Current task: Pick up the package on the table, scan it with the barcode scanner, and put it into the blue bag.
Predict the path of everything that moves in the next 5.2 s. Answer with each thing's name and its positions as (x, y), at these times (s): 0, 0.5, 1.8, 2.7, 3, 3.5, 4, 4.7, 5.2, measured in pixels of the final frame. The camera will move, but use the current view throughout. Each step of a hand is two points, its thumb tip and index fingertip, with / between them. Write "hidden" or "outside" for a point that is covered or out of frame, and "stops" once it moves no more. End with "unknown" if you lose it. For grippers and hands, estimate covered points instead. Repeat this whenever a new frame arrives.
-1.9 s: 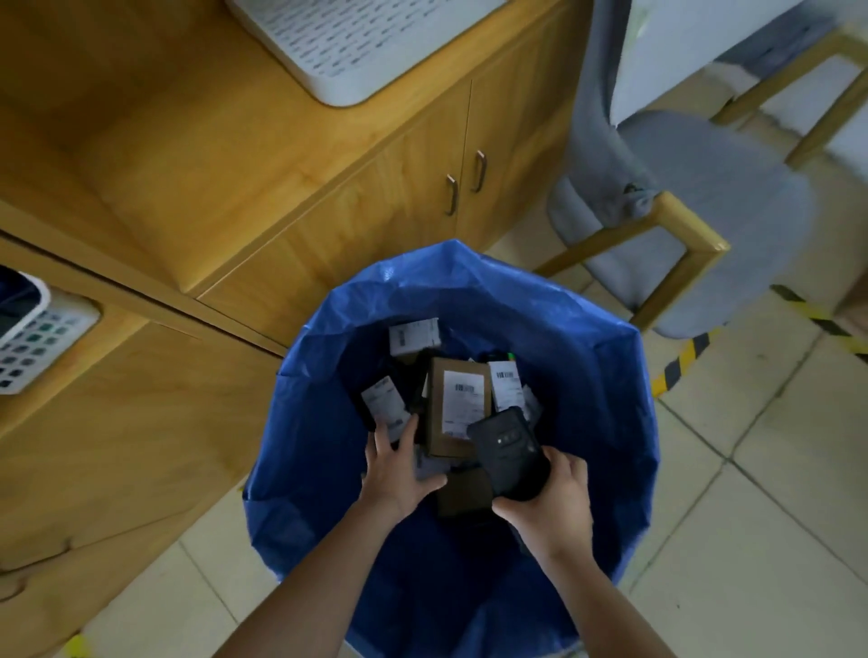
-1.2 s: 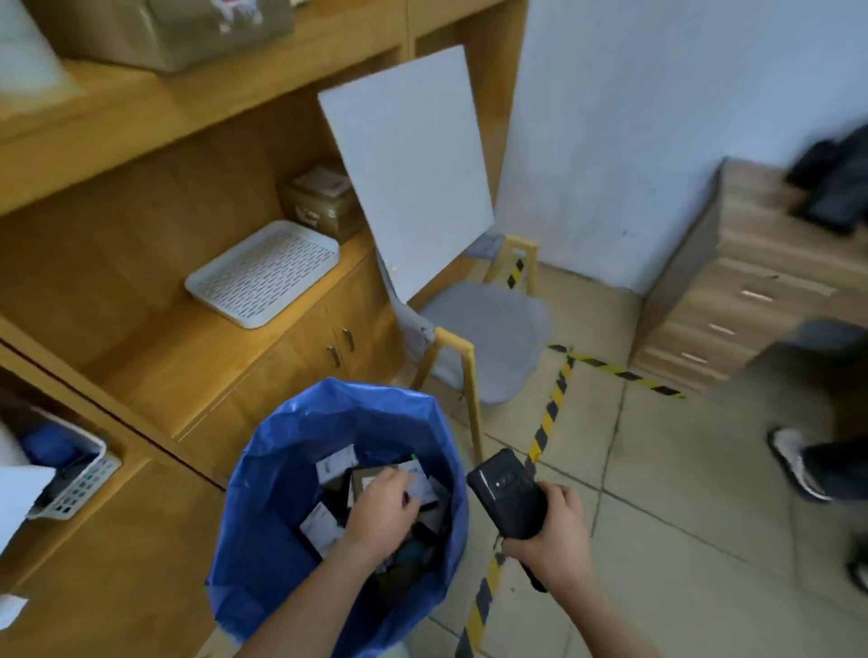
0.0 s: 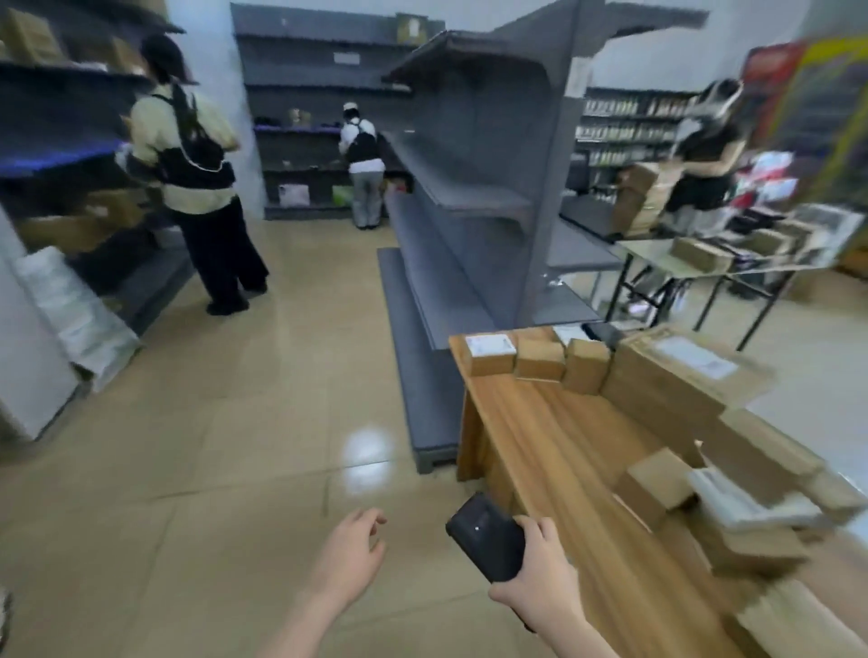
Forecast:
black handheld barcode scanner: (487, 539) (696, 539) (671, 507) (649, 502) (651, 498) (657, 487) (692, 519) outside hidden
small cardboard box with white label: (654, 487) (654, 487) (610, 456) (604, 453) (608, 457) (604, 458) (631, 478) outside hidden
left hand: (369, 545)/(376, 527) (584, 502)/(586, 488) (597, 443)/(604, 426) (601, 463)/(580, 432) (597, 479)/(587, 430) (570, 456)/(609, 417) (599, 483)/(627, 447) outside unknown
right hand: (470, 587)/(497, 519) (677, 569)/(717, 532) (654, 522)/(698, 515) (631, 520)/(673, 510) (637, 520)/(680, 497) (658, 506)/(684, 469) (670, 538)/(728, 516) outside unknown

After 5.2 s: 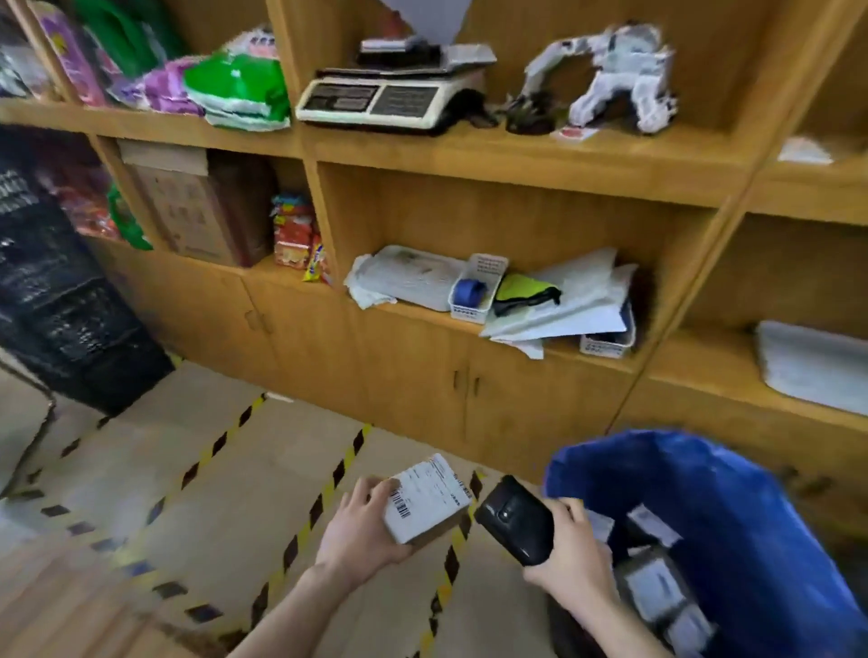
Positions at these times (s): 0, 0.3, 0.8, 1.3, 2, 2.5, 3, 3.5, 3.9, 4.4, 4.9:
black handheld barcode scanner: (517, 520) (619, 518) (710, 569) (706, 579) (704, 560) (593, 490) (274, 499) outside outside outside outside
small cardboard box with white label: (426, 499) (539, 461) (632, 500) (652, 533) (642, 527) hidden hidden hidden hidden hidden hidden
left hand: (416, 548)/(391, 481) (526, 491)/(512, 440) (631, 522)/(609, 476) (647, 555)/(634, 517) (632, 534)/(626, 502) (513, 491)/(507, 467) (141, 607)/(133, 572) outside outside outside outside
right hand: (511, 571)/(529, 506) (605, 552)/(642, 511) (694, 593)/(733, 571) (689, 589)/(723, 592) (690, 578)/(723, 574) (593, 523)/(616, 491) (285, 544)/(301, 481) outside outside outside outside

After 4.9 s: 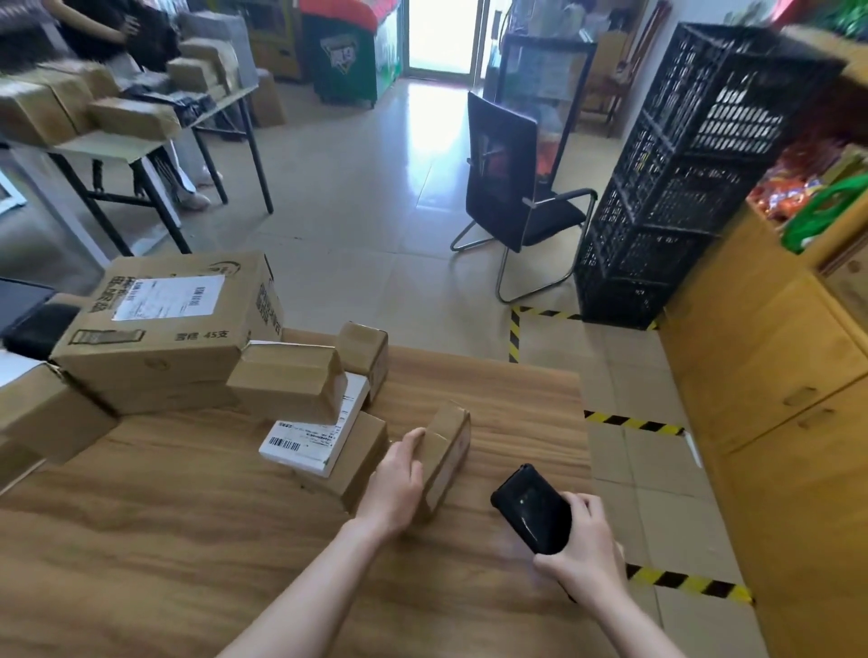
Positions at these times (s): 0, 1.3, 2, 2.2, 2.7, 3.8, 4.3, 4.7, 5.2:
black handheld barcode scanner: (533, 509) (567, 528) (595, 564) (618, 593) outside hidden outside outside hidden
flat cardboard box with label: (441, 461) (463, 481) (480, 491) (508, 506) outside hidden outside outside hidden
left hand: (418, 456)/(427, 426) (436, 513)/(469, 438) (446, 507)/(486, 446) (481, 559)/(500, 465) outside/(758, 634) unknown
right hand: (530, 558)/(554, 495) (573, 569)/(589, 504) (602, 607)/(622, 534) (610, 645)/(647, 571) outside unknown

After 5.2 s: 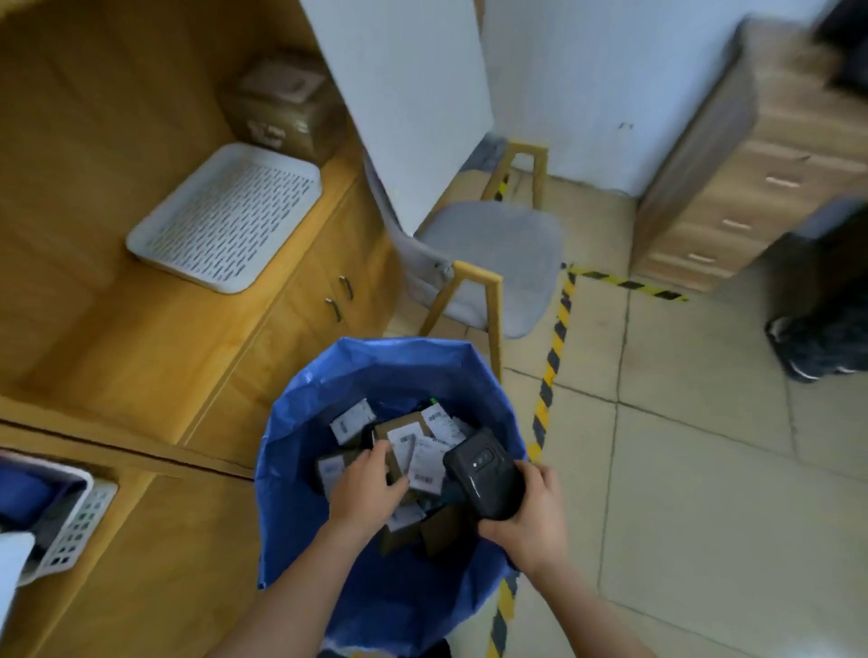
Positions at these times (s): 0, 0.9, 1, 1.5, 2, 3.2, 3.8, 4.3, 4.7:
black handheld barcode scanner: (484, 475) outside outside hidden hidden hidden hidden hidden hidden
left hand: (405, 471)/(391, 443) outside outside outside unknown
right hand: (474, 528)/(503, 469) outside outside unknown

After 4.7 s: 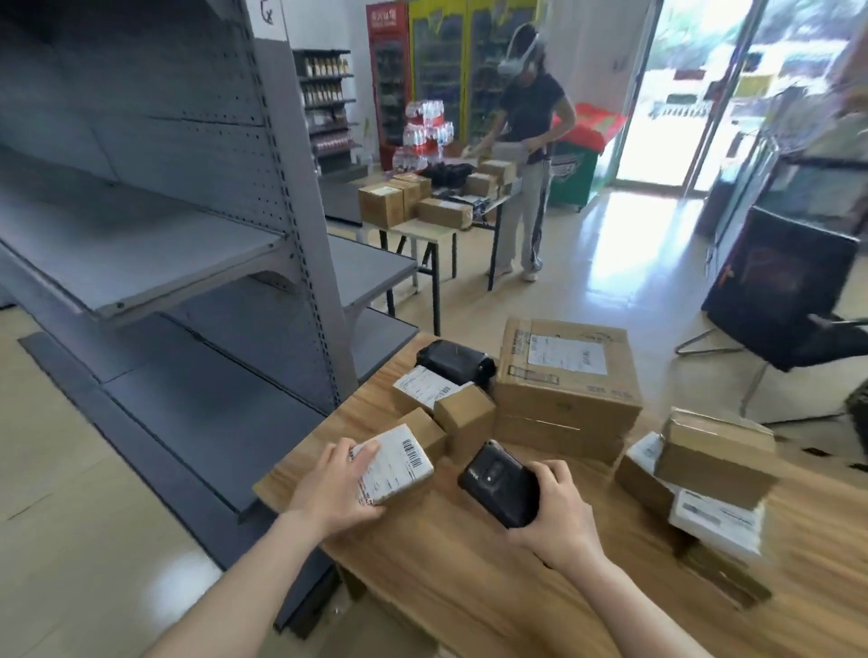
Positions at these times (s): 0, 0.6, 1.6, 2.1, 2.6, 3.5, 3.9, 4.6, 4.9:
black handheld barcode scanner: (500, 484) outside hidden hidden hidden hidden hidden hidden hidden
small cardboard box with barcode label on top: (391, 465) outside hidden hidden hidden hidden hidden hidden hidden
left hand: (385, 503)/(372, 435) outside/(814, 608) unknown
right hand: (492, 530)/(514, 463) outside unknown

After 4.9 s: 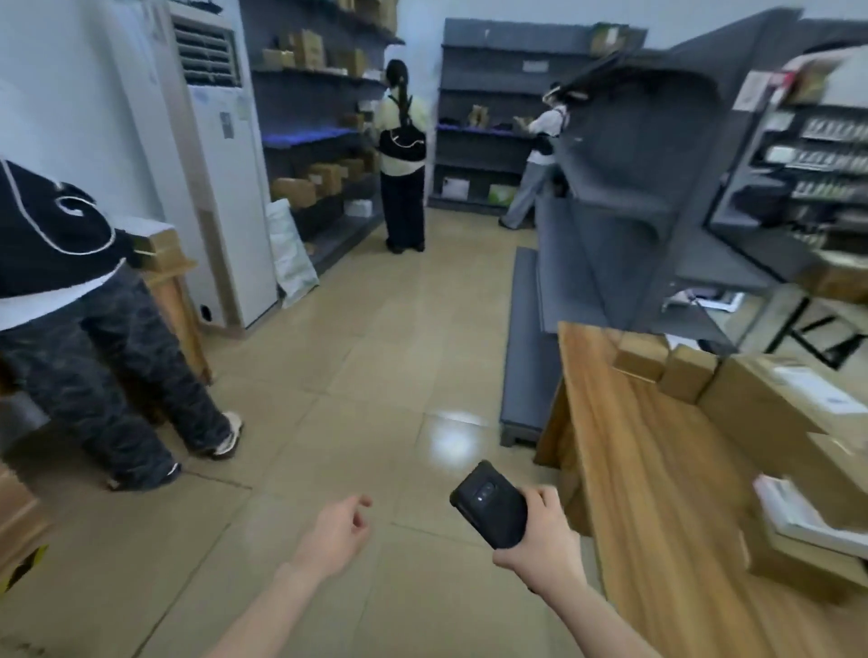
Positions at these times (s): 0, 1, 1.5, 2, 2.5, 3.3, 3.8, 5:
black handheld barcode scanner: (490, 505) (680, 418) (669, 373) (670, 371) (669, 373) (664, 374) (656, 374) (678, 396)
small oblong brown cardboard box: (642, 355) (642, 355) (642, 355) (650, 356) (629, 366) (626, 364) (623, 362) (634, 368)
left hand: (358, 531)/(363, 511) (599, 401)/(604, 395) (626, 361)/(633, 353) (639, 361)/(655, 348) (627, 363)/(630, 352) (622, 359)/(627, 348) (616, 373)/(619, 352) (608, 365)/(639, 350)
right hand: (487, 557)/(503, 502) (671, 439)/(700, 422) (649, 373)/(681, 381) (651, 363)/(681, 382) (655, 371)/(680, 386) (652, 372)/(677, 386) (643, 373)/(671, 383) (664, 403)/(698, 395)

